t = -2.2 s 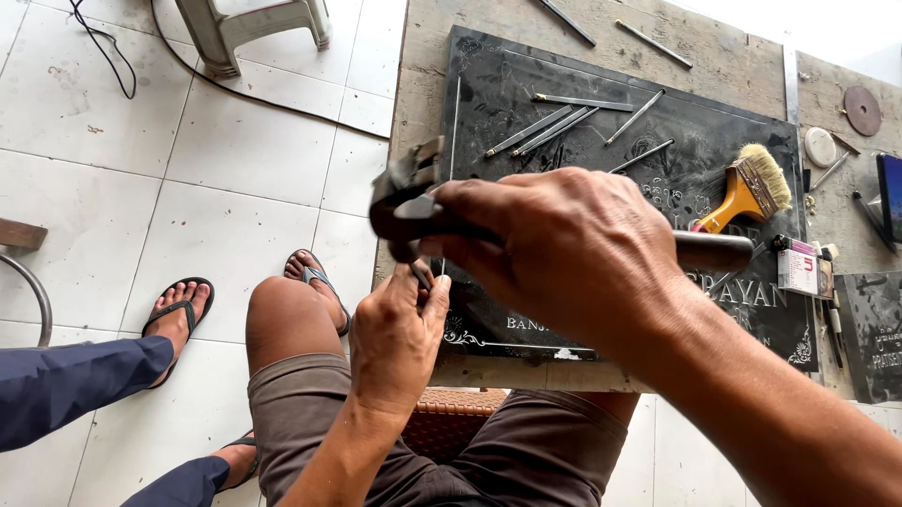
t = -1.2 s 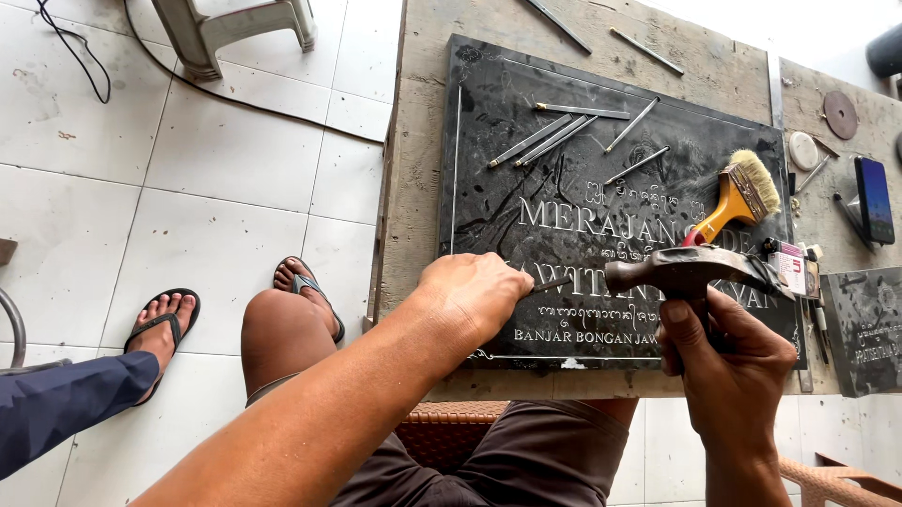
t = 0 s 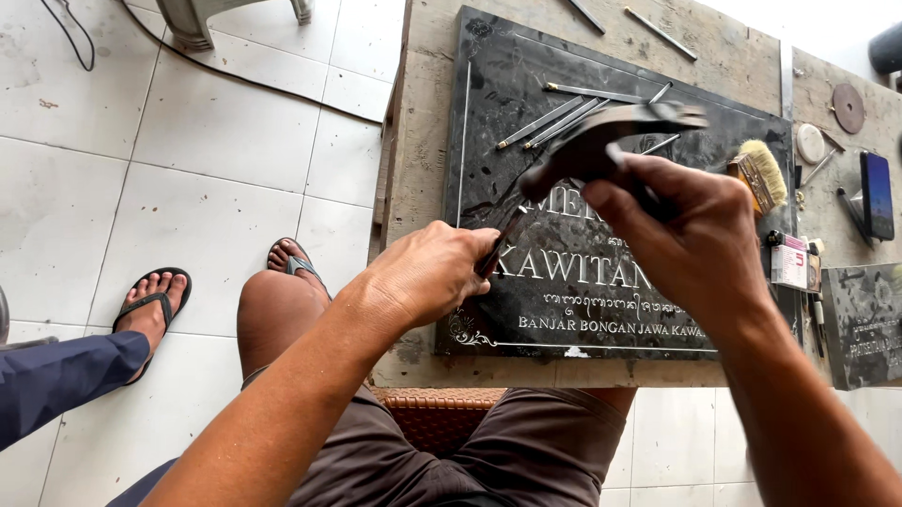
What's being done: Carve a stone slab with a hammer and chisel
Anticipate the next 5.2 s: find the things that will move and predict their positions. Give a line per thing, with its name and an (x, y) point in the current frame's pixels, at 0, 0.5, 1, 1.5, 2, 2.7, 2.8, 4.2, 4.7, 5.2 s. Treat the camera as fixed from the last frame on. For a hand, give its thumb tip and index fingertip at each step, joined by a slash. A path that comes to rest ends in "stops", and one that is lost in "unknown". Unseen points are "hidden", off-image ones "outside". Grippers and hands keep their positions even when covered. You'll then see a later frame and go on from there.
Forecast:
claw hammer with dark handle: (613, 169) (561, 171) (587, 199) (668, 271) (696, 309) (662, 231) (647, 229) (463, 193) (557, 205) (621, 306)
thin steel chisel: (493, 251) (474, 254) (464, 250) (440, 230) (529, 278) (519, 260) (513, 258) (430, 275) (393, 250) (352, 221)
left hand: (484, 292)/(475, 274) (475, 293)/(456, 277) (468, 279)/(464, 261) (453, 256)/(448, 243) (491, 299)/(504, 281) (493, 296)/(489, 275) (492, 295)/(484, 271) (461, 281)/(441, 289) (432, 277)/(420, 262) (384, 242)/(387, 225)
right hand: (595, 202)/(594, 171) (544, 192)/(547, 164) (569, 233)/(573, 191) (651, 300)/(652, 273) (680, 321)/(674, 307) (642, 258)/(644, 228) (638, 242)/(640, 214) (451, 212)/(487, 204) (547, 240)/(536, 198) (603, 326)/(594, 297)

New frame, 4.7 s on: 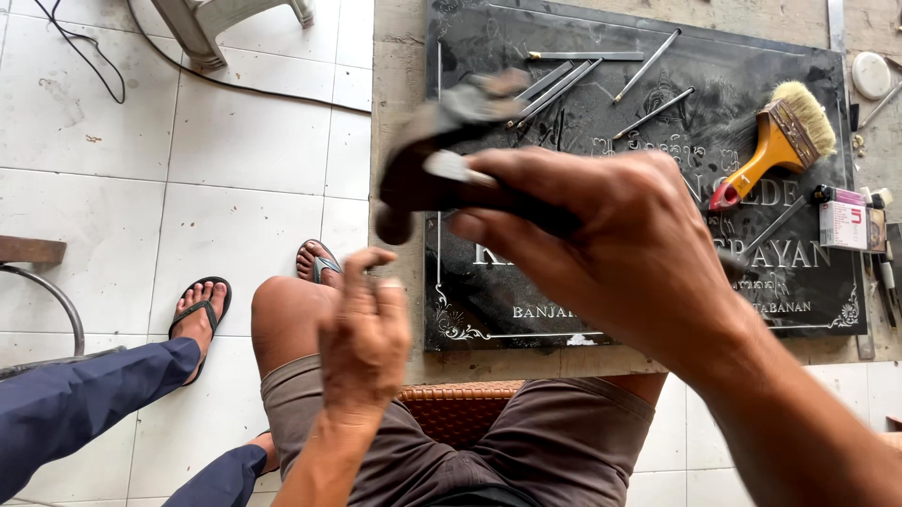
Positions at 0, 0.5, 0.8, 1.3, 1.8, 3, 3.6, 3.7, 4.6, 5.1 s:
claw hammer with dark handle: (472, 187) (604, 284) (615, 280) (594, 192) (577, 202) (616, 263) (686, 341) (681, 339) (495, 242) (431, 225)
thin steel chisel: (354, 247) (307, 223) (445, 255) (455, 243) (466, 257) hidden (522, 284) (519, 284) (407, 293) (405, 290)
left hand: (396, 271)/(389, 256) (340, 241)/(346, 222) (459, 283)/(449, 269) (460, 279)/(439, 268) (460, 287)/(452, 267) (468, 286)/(463, 259) (465, 293)/(479, 290) (463, 296)/(477, 288) (432, 291)/(414, 278) (415, 304)/(409, 286)
right hand: (460, 226)/(454, 181) (584, 308)/(576, 277) (594, 304)/(593, 262) (572, 228)/(583, 172) (561, 232)/(576, 176) (600, 275)/(594, 276) (664, 346)/(661, 350) (659, 344)/(654, 350) (489, 272)/(486, 221) (439, 234)/(472, 219)

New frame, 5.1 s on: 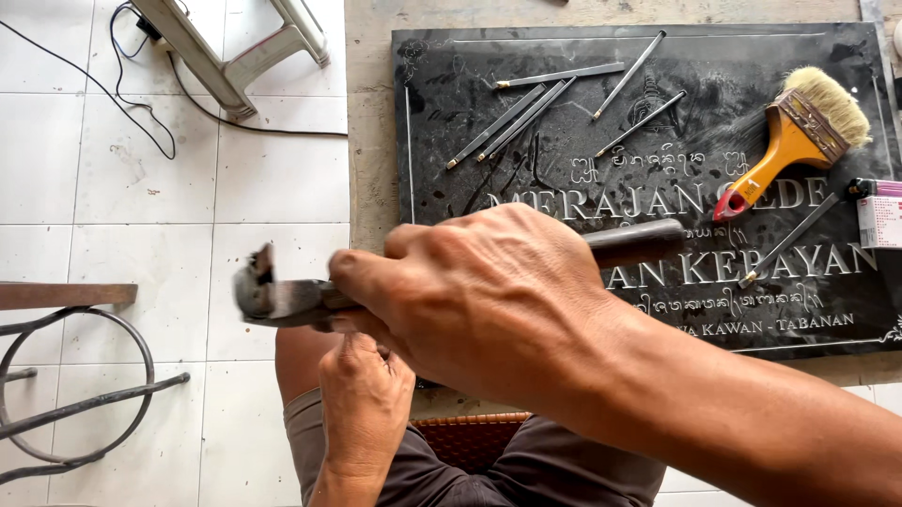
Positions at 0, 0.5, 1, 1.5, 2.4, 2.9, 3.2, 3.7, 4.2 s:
claw hammer with dark handle: (335, 299) (272, 332) (408, 312) (370, 374) (276, 428) (275, 435) (289, 362) (481, 237) (580, 280)
thin steel chisel: (375, 333) (371, 331) (367, 329) (385, 348) hidden hidden hidden (363, 289) (264, 304)
left hand: (389, 344)/(381, 328) (396, 357)/(389, 369) (407, 333)/(379, 298) (402, 342)/(391, 332) (394, 356)/(379, 335) (401, 358)/(371, 332) (389, 342)/(378, 348) (391, 311)/(378, 292) (285, 309)/(289, 291)
right hand: (340, 308)/(384, 286) (345, 318)/(357, 315) (396, 340)/(399, 279) (351, 406)/(360, 338) (318, 418)/(295, 384) (312, 415)/(287, 391) (312, 367)/(301, 321) (448, 271)/(455, 248) (559, 286)/(552, 271)

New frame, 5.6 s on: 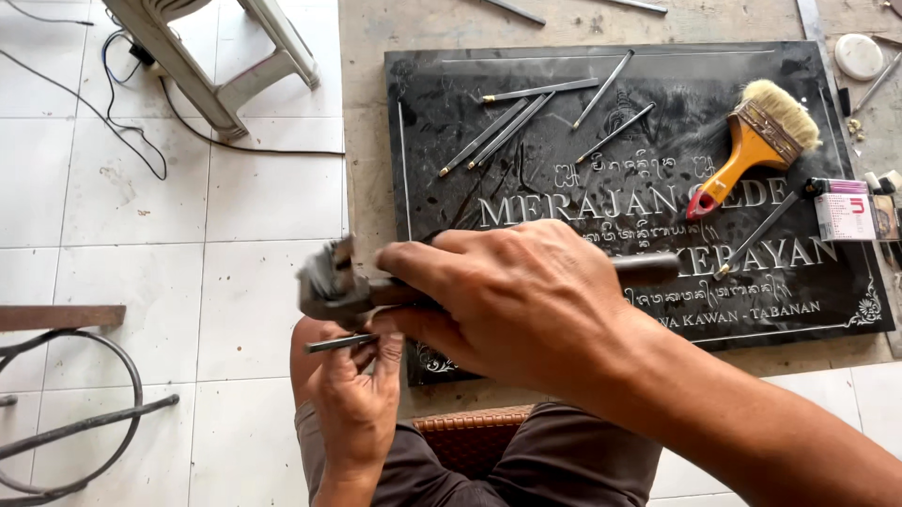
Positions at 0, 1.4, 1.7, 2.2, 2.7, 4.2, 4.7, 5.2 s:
claw hammer with dark handle: (395, 292) (305, 360) (361, 285) (515, 197) (577, 270) hidden (649, 374) (622, 287)
thin steel chisel: (345, 341) hidden (381, 312) (403, 257) (409, 307) (442, 337) (429, 331) (413, 318)
left hand: (388, 334)/(366, 317) (389, 350)/(387, 360) (409, 328)/(392, 316) (411, 296)/(408, 285) (381, 306)/(360, 276) (509, 368)/(506, 370) (513, 343)/(498, 350) (490, 284)/(477, 308)
right hand: (377, 319)/(407, 278) (331, 371)/(348, 343) (338, 303)/(355, 262) (500, 232)/(502, 217) (557, 276)/(552, 268) unknown

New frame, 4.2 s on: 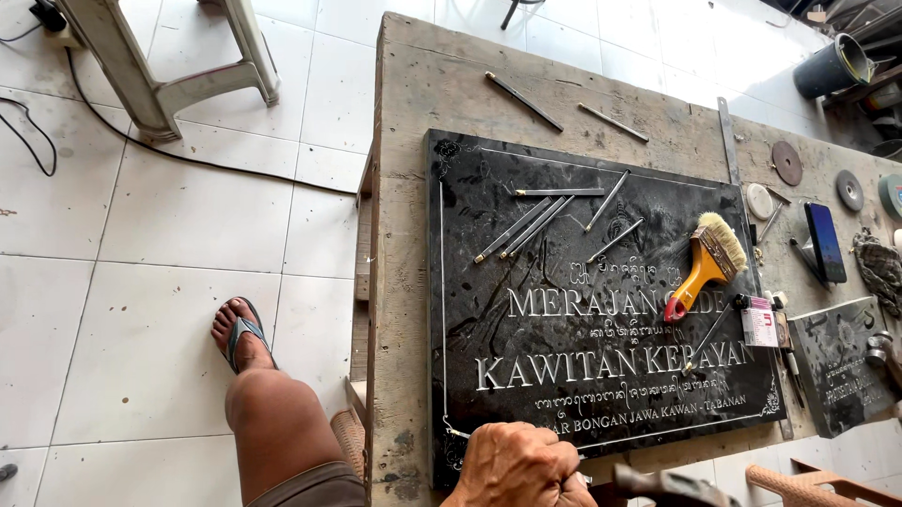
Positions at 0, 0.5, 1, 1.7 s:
claw hammer with dark handle: hidden (676, 488) (657, 406) (655, 362)
thin steel chisel: (472, 438) (467, 435) (461, 425) (426, 410)
left hand: (550, 479)/(544, 479) (568, 459)/(548, 464) (553, 401)/(536, 422) (428, 415)/(413, 406)

